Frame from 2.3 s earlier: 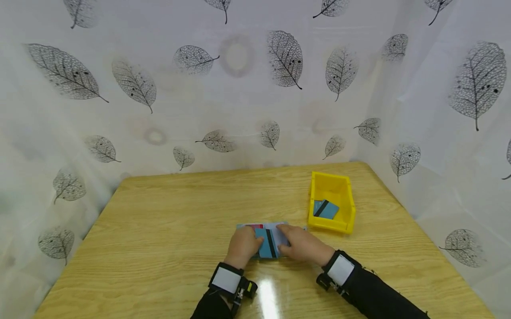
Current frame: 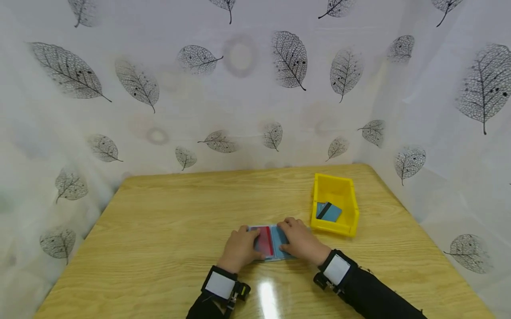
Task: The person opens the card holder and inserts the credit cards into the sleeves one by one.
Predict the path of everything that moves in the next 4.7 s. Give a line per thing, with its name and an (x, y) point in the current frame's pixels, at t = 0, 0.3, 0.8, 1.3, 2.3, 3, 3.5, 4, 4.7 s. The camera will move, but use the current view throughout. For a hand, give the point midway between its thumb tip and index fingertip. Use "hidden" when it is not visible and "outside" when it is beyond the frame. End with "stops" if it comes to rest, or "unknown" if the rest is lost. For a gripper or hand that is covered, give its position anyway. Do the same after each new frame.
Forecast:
right hand: (278, 237) (280, 237) (279, 239) (266, 235) (273, 224) (265, 238) (264, 244) (278, 233) (329, 203)

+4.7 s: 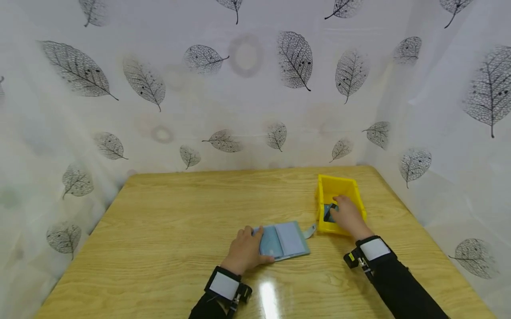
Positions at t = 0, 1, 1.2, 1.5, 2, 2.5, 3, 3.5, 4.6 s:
blue card with black stripe: (331, 213) (329, 211) (329, 211) (329, 209) (309, 210) (287, 233) (287, 233) (287, 235) (283, 238)
right hand: (332, 204) (328, 217) (329, 211) (327, 200) (305, 202) (282, 226) (282, 226) (283, 227) (281, 233)

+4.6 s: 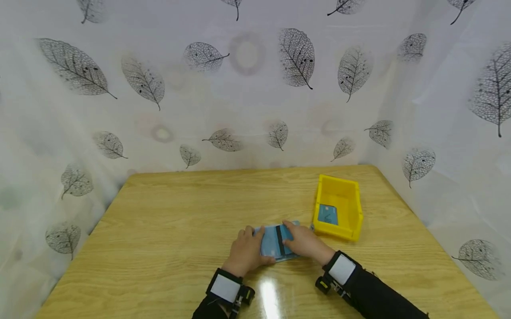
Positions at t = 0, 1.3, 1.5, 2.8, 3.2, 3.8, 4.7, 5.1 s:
teal card holder: (280, 243) (281, 242) (280, 243) (263, 247) (270, 240) (272, 238) (271, 238) (246, 222)
blue card with black stripe: (284, 239) (277, 240) (272, 242) (251, 243) hidden hidden hidden hidden
left hand: (269, 244) (269, 244) (270, 243) (241, 241) (263, 232) (272, 239) (270, 241) (246, 223)
right hand: (282, 233) (280, 235) (276, 235) (295, 243) (288, 242) (276, 237) (282, 234) (354, 205)

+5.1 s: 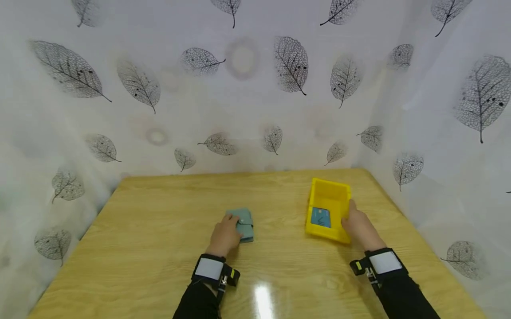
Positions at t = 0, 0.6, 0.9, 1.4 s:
teal card holder: (241, 225) (238, 210) stops
yellow plastic bin: (329, 210) (276, 203) stops
left hand: (241, 226) (236, 209) (224, 205) unknown
right hand: (347, 208) (295, 196) (296, 191) unknown

